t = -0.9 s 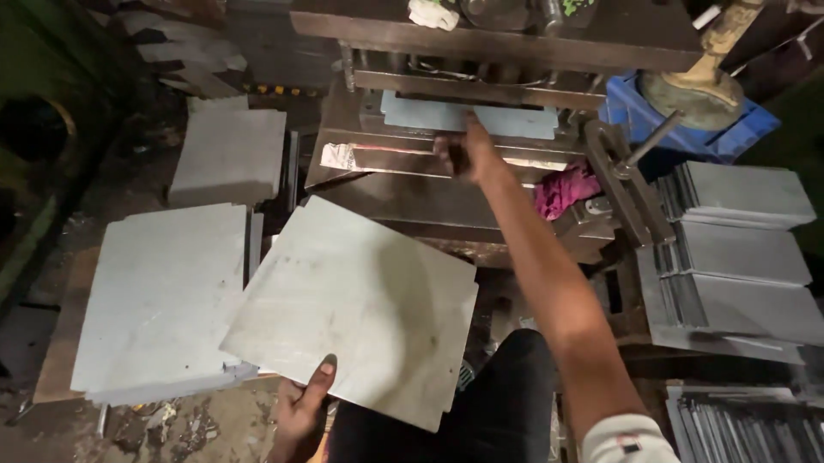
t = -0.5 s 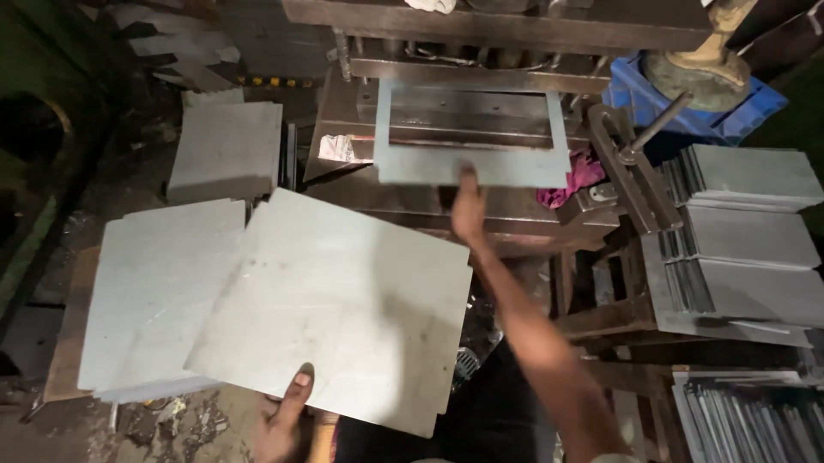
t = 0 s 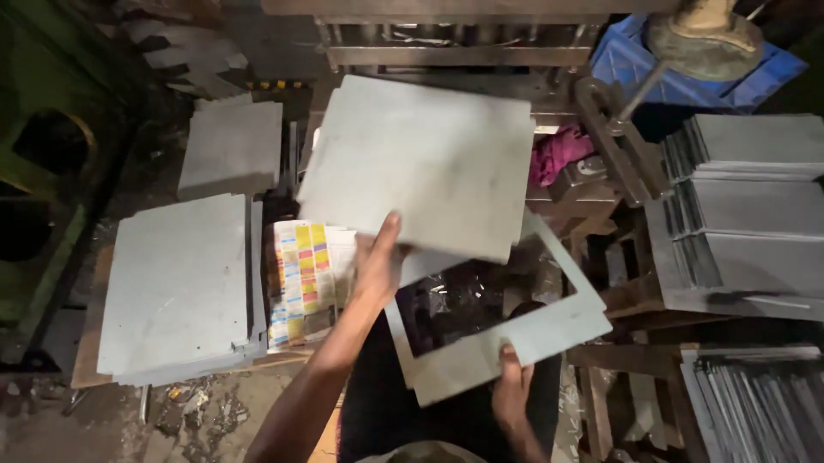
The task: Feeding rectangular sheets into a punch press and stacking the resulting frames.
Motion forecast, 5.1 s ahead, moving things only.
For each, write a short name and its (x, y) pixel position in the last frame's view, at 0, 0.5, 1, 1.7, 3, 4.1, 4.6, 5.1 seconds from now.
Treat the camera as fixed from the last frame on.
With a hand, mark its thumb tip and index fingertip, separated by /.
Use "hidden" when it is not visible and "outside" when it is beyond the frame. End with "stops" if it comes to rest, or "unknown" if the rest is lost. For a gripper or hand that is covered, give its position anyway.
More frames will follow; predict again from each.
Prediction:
grey metal sheet with rectangular cutout: (496, 306) (505, 344) (509, 378) outside outside hidden hidden hidden
grey notched metal sheet: (418, 167) (440, 92) (477, 77) (477, 77) (477, 77) (477, 77) (477, 77) (459, 92)
grey notched metal sheet: (176, 286) (176, 286) (176, 286) hidden hidden (182, 254) (326, 279) (336, 303)
left hand: (392, 219)/(398, 213) (441, 107)/(433, 120) (468, 166)/(477, 169) (466, 329)/(466, 316) (419, 335)/(415, 331) (157, 245)/(154, 249) (269, 312)/(259, 296) (308, 351)/(312, 347)
right hand: (507, 357)/(509, 342) (520, 391)/(517, 386) (535, 437)/(529, 429) outside (664, 388)/(701, 382) (466, 306)/(462, 296) (494, 179)/(483, 185) (463, 95)/(443, 117)

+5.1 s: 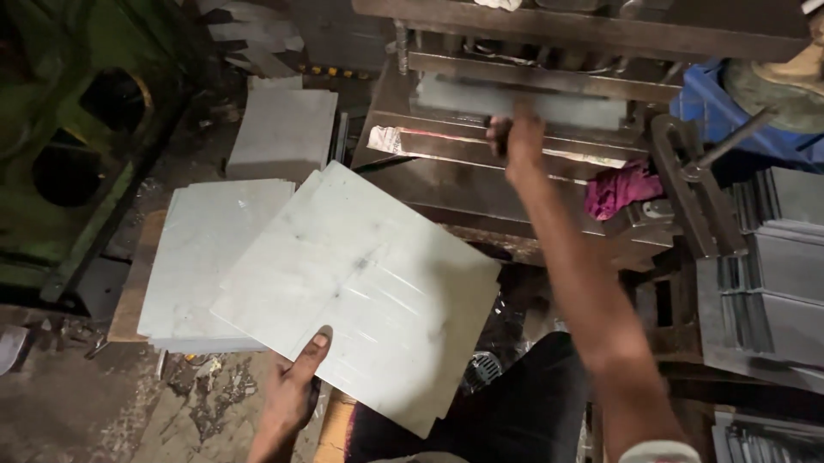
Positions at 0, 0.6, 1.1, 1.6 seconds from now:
grey notched metal sheet: (518, 100) (519, 300) (510, 350) (524, 363)
grey notched metal sheet: (358, 296) (484, 179) (529, 102) (537, 95)
left hand: (323, 338)/(327, 334) (448, 219)/(438, 204) (519, 116)/(516, 125) (544, 149)/(536, 147)
right hand: (523, 106)/(497, 125) (521, 357)/(522, 345) (530, 398)/(524, 393) (547, 419)/(544, 412)

